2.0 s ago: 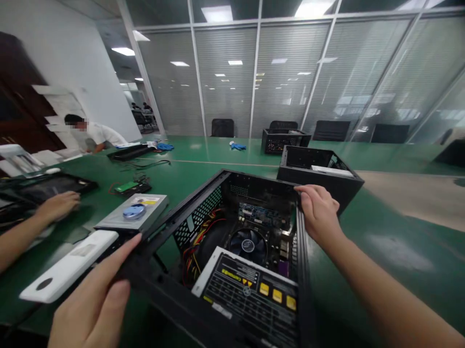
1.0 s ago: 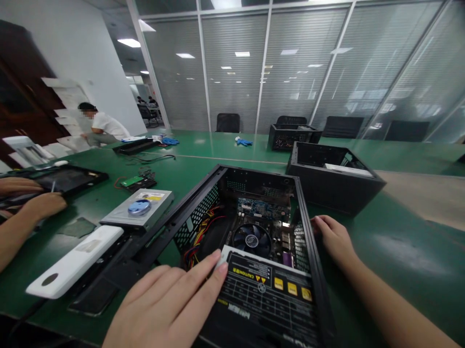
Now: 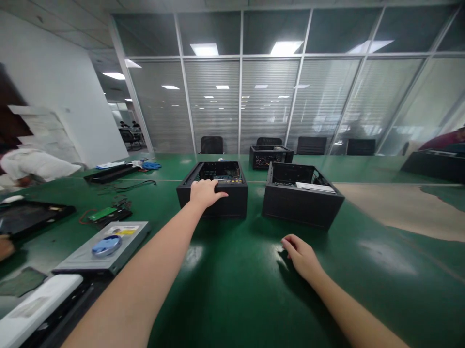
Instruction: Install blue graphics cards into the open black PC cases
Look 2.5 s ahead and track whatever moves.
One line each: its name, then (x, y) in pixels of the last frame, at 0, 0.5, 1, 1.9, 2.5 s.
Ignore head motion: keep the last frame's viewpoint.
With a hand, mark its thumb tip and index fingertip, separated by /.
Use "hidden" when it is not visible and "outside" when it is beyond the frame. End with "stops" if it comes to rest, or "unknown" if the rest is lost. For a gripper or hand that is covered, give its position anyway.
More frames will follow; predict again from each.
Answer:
black PC case with black fan: (216, 190) (218, 188) (219, 187) (213, 210) (200, 304)
left hand: (228, 193)/(217, 185) (230, 190)/(219, 182) (231, 189)/(219, 182) (224, 222)/(213, 204) outside
right hand: (279, 243)/(280, 242) (281, 244)/(283, 243) (283, 242)/(285, 241) (283, 239)/(285, 236) (301, 268)/(278, 234)

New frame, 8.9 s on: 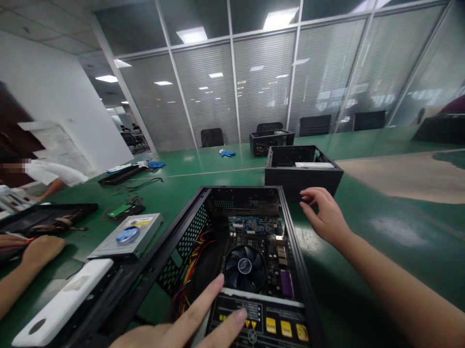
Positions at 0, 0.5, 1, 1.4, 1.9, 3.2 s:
black PC case with black fan: (226, 260) (217, 250) (219, 197) (223, 180) (223, 173) (223, 174)
right hand: (301, 203)/(301, 196) (316, 209)/(319, 208) (308, 217)/(307, 216) (306, 220)/(305, 219) (307, 220)/(307, 221) (304, 222)/(305, 226)

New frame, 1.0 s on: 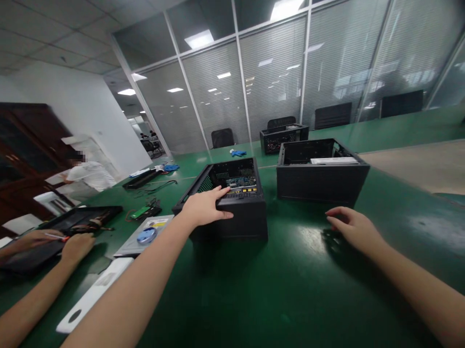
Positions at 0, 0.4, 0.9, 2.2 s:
black PC case with black fan: (229, 199) (234, 181) (233, 174) (233, 175)
left hand: (233, 215)/(228, 188) (241, 187)/(233, 170) (242, 179)/(232, 164) (245, 176)/(232, 167)
right hand: (327, 218)/(327, 217) (325, 222)/(324, 221) (326, 222)/(326, 223) (323, 224)/(324, 228)

